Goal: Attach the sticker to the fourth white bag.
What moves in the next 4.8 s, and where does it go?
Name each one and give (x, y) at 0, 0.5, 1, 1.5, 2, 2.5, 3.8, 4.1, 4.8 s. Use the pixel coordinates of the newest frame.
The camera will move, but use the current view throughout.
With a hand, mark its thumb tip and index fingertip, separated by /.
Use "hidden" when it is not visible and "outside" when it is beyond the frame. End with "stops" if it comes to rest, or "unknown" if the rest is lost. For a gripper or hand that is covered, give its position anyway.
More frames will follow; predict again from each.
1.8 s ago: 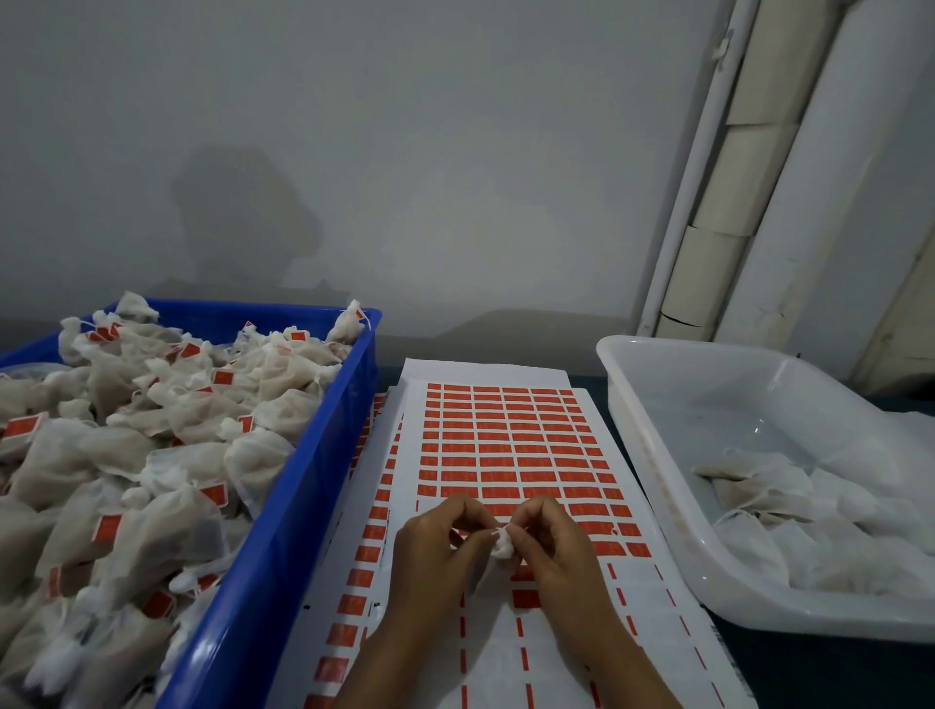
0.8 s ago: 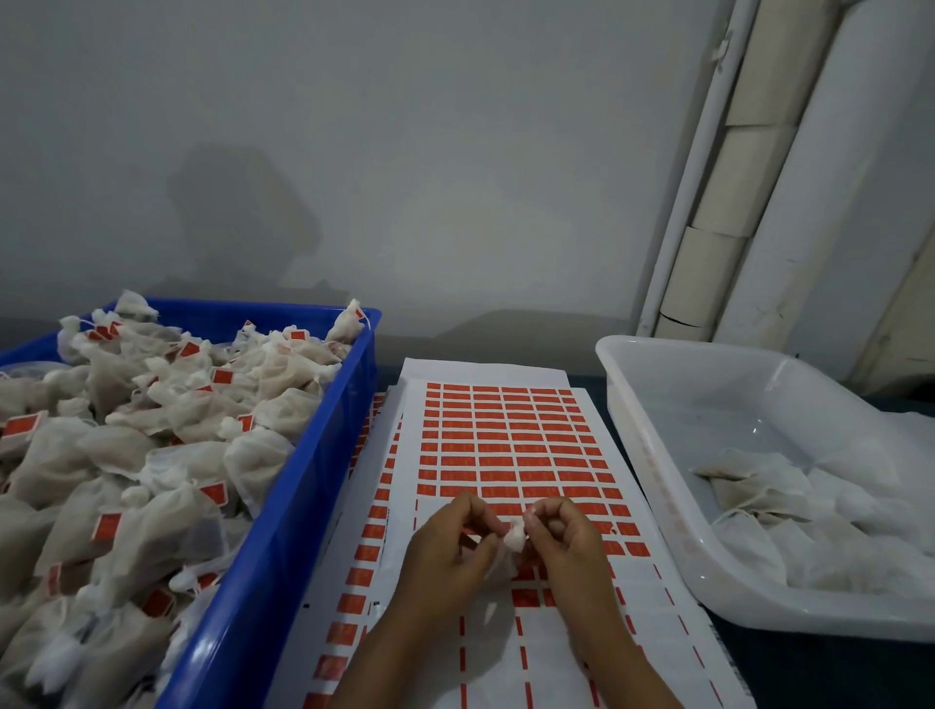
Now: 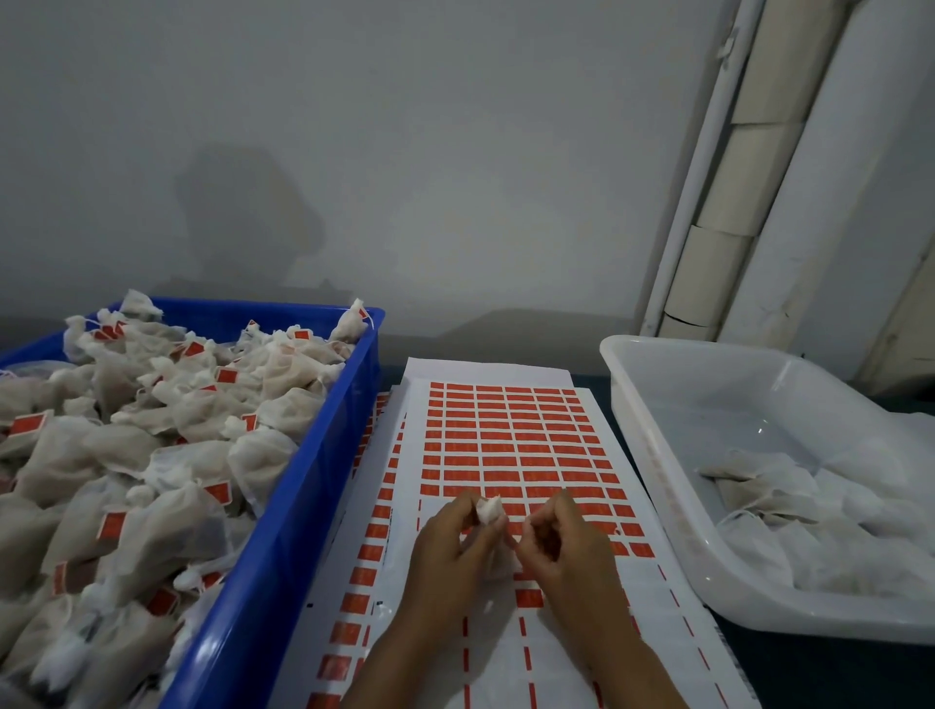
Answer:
white drawstring bag: (494, 538) (486, 536) (489, 542) (497, 550) (491, 551) (420, 532) (385, 522) (459, 551) (443, 610)
sheet of red stickers: (520, 503) (520, 503) (520, 503) (520, 503) (520, 503) (520, 503) (527, 506) (547, 506) (542, 511)
left hand: (503, 507)/(505, 516) (500, 504)/(497, 524) (500, 515)/(500, 522) (512, 521)/(506, 527) (504, 515)/(499, 528) (422, 500)/(420, 504) (448, 530)/(386, 509) (532, 575)/(486, 530) (482, 571)/(473, 547)
right hand: (510, 528)/(523, 536) (530, 521)/(551, 521) (499, 525)/(501, 486) (494, 541)/(499, 524) (505, 529)/(513, 534) (526, 575)/(531, 570) (488, 608)/(528, 546) (494, 605)/(530, 544) (510, 600)/(529, 581)

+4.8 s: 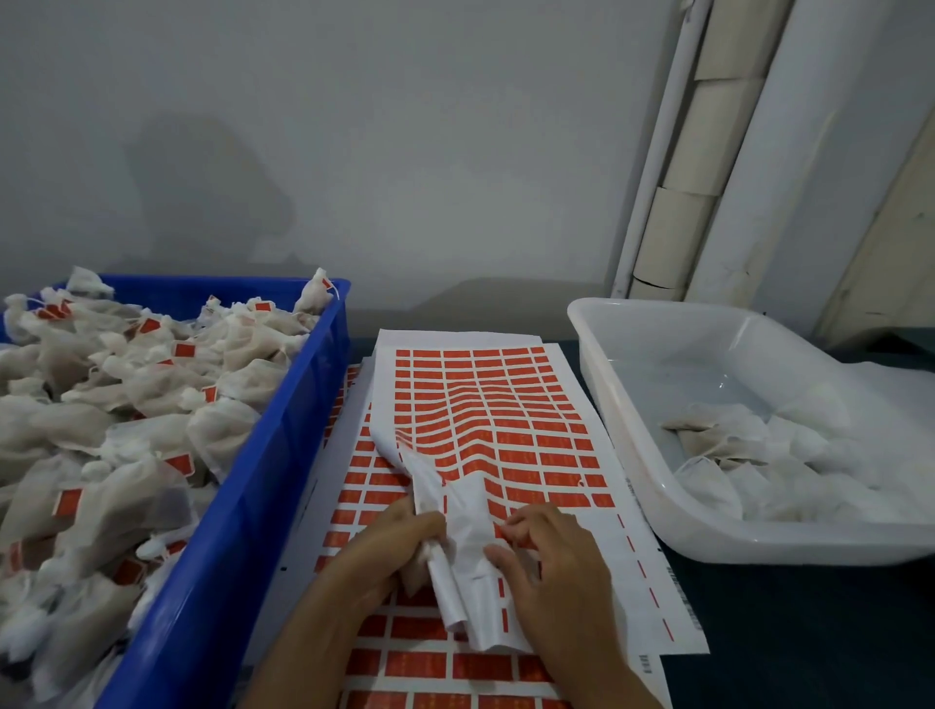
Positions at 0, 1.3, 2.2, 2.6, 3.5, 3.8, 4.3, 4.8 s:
white drawstring bag: (415, 564) (423, 565) (421, 574) (421, 575) (419, 574) (407, 567) (348, 503) (422, 493)
red sticker: (504, 547) (502, 549) (500, 549) (500, 551) (500, 549) (536, 529) (566, 504) (533, 500)
left hand: (452, 525)/(442, 504) (457, 511)/(451, 491) (454, 517)/(457, 499) (456, 514)/(457, 498) (455, 514)/(456, 498) (459, 514)/(449, 500) (414, 507)/(365, 492) (447, 465)/(421, 466)
right hand: (477, 549)/(497, 531) (482, 543)/(488, 532) (481, 554)/(487, 552) (478, 559)/(491, 557) (482, 555)/(493, 557) (508, 529)/(518, 534) (569, 493)/(567, 501) (540, 495)/(536, 503)

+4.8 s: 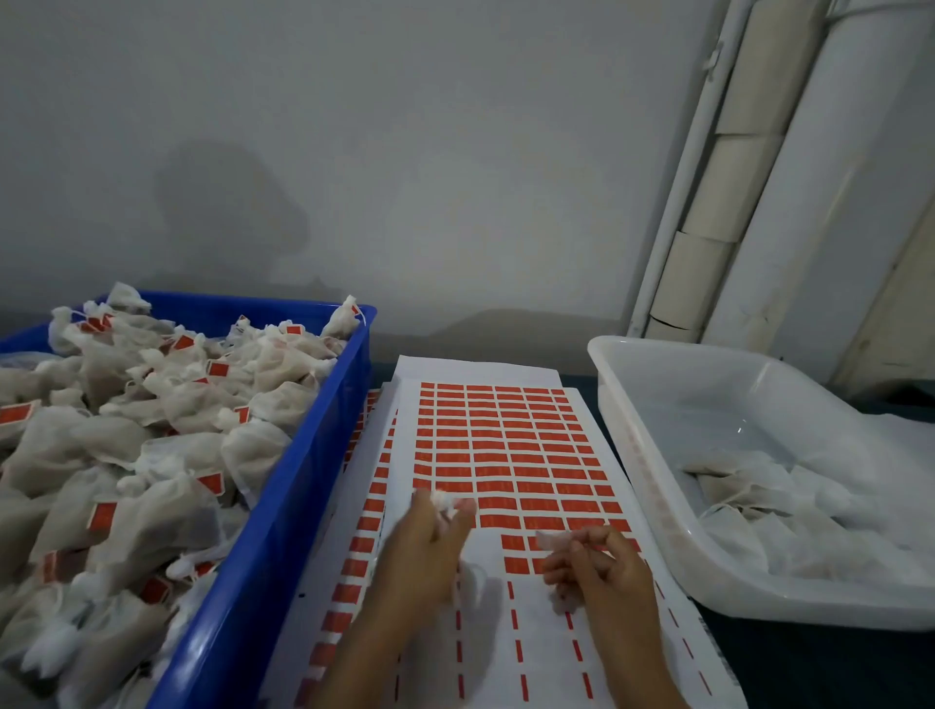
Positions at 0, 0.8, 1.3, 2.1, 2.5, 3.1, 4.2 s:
white drawstring bag: (443, 526) (476, 574) (486, 588) (490, 565) (485, 584) (482, 589) (490, 581)
red sticker: (554, 541) (513, 491) (521, 499) (517, 509) (539, 500) (569, 498) (520, 514)
left hand: (470, 500)/(441, 498) (476, 500)/(490, 521) (513, 526)/(528, 532) (515, 535)/(505, 515) (502, 516)/(502, 525) (491, 516)/(498, 531) (505, 520)/(508, 513)
right hand: (562, 536)/(558, 544) (522, 511)/(509, 499) (513, 515)/(511, 513) (509, 523)/(510, 537) (524, 514)/(530, 526) (575, 493)/(579, 487) (527, 511)/(549, 496)

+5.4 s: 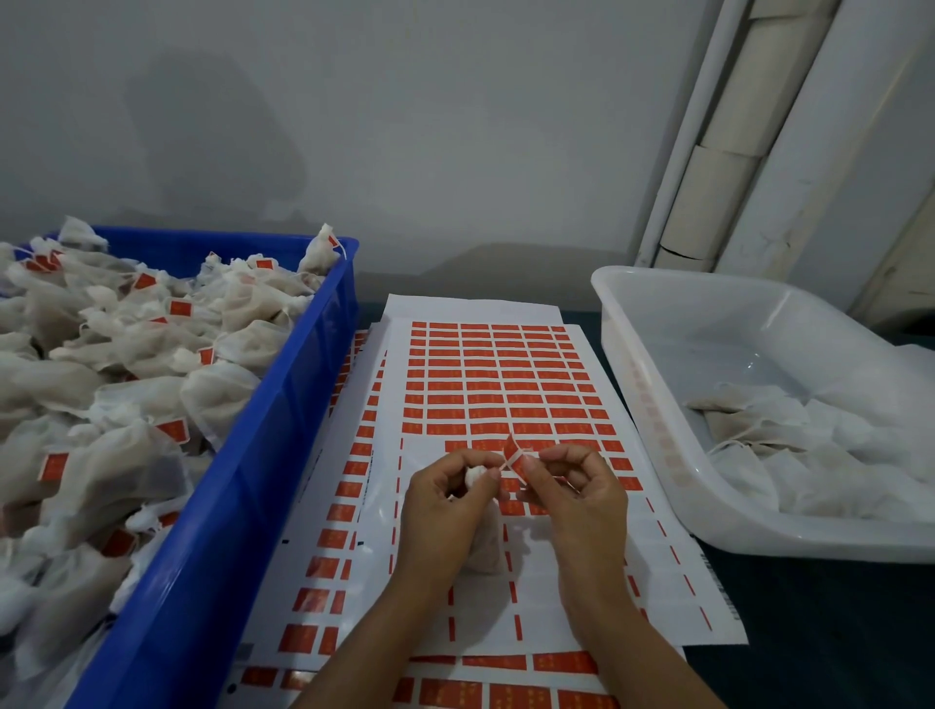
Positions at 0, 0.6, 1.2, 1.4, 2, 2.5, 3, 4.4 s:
white drawstring bag: (484, 526) (479, 527) (476, 527) (475, 527) (474, 528) (469, 534) stops
red sticker: (516, 456) (509, 457) (508, 466) (509, 468) (505, 467) (512, 482) (516, 476) (508, 475)
left hand: (496, 460)/(502, 452) (493, 456)/(499, 456) (494, 457)/(501, 465) (496, 458)/(500, 464) (497, 457)/(500, 464) (480, 445)/(494, 458) (498, 466)/(500, 465) (503, 475)/(505, 482)
right hand: (523, 454)/(539, 448) (535, 451)/(535, 446) (528, 451)/(523, 457) (528, 450)/(527, 458) (513, 456)/(521, 450) (539, 458)/(528, 454) (542, 452)/(536, 460) (517, 461)/(515, 470)

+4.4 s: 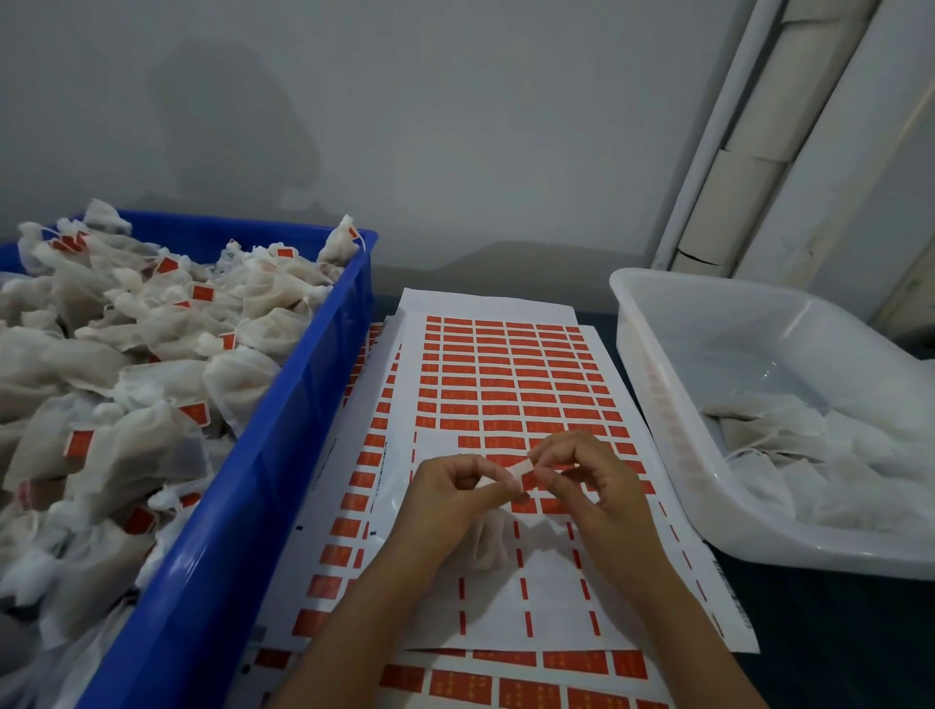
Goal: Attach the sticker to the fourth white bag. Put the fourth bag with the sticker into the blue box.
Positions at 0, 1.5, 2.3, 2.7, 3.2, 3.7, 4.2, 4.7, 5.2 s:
white drawstring bag: (486, 535) (490, 539) (490, 532) (491, 532) (492, 533) (490, 537) (475, 533) (275, 318) (142, 418)
red sticker: (523, 472) (526, 483) (524, 473) (522, 478) (521, 492) (517, 494) (521, 488) hidden hidden
left hand: (517, 471)/(520, 479) (528, 477)/(531, 483) (525, 476)/(526, 483) (525, 479)/(524, 488) (527, 485)/(529, 491) (524, 483)/(527, 489) (479, 538)/(473, 515) (260, 337)/(271, 347) (209, 435)/(178, 405)
right hand: (533, 459)/(531, 467) (524, 472)/(534, 476) (524, 469)/(537, 446) (535, 471)/(522, 487) (521, 473)/(519, 496) (522, 476)/(511, 496) (535, 464)/(519, 493) (534, 469)/(524, 509) (534, 473)/(519, 515)

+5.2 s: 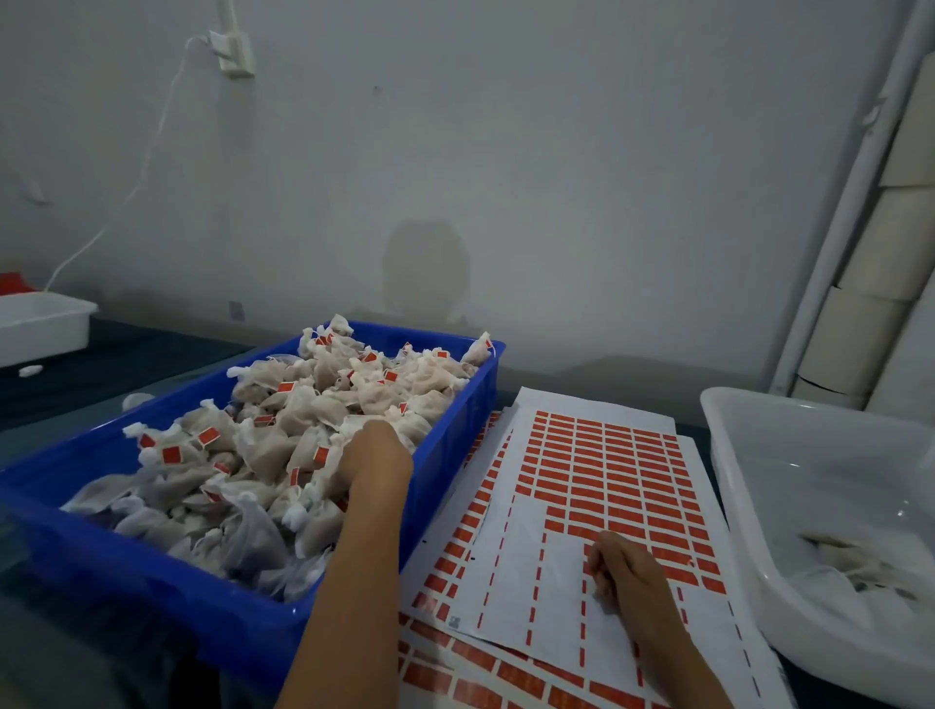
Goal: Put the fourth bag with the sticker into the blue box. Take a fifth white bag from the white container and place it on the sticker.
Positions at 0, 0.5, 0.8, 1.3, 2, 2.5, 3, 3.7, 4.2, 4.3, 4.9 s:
sheet of red stickers: (602, 526) (602, 526) (602, 526) (605, 525) (603, 523) (603, 523) (597, 519) (595, 508) stops
white drawstring bag: (828, 592) (828, 592) (828, 592) (828, 592) (831, 577) (695, 469) (593, 543) (592, 540) (576, 540) stops
left hand: (388, 460)/(374, 440) (589, 501)/(583, 487) (587, 532)/(585, 532) (595, 538)/(588, 532) (594, 537)/(587, 526) (599, 513)/(601, 514) (610, 522)/(621, 537) (605, 526)/(594, 500) (611, 524)/(591, 508) (599, 520)/(590, 507) (605, 513)/(604, 519)
right hand: (602, 540)/(586, 573) (608, 529)/(593, 545) (617, 518)/(607, 530) (687, 464)/(680, 474) (836, 556)/(838, 559) (707, 425)/(707, 428) (614, 497)/(599, 496) (630, 510)/(619, 499) (613, 519)/(601, 530) (621, 517)/(606, 528) (613, 526)/(605, 529)

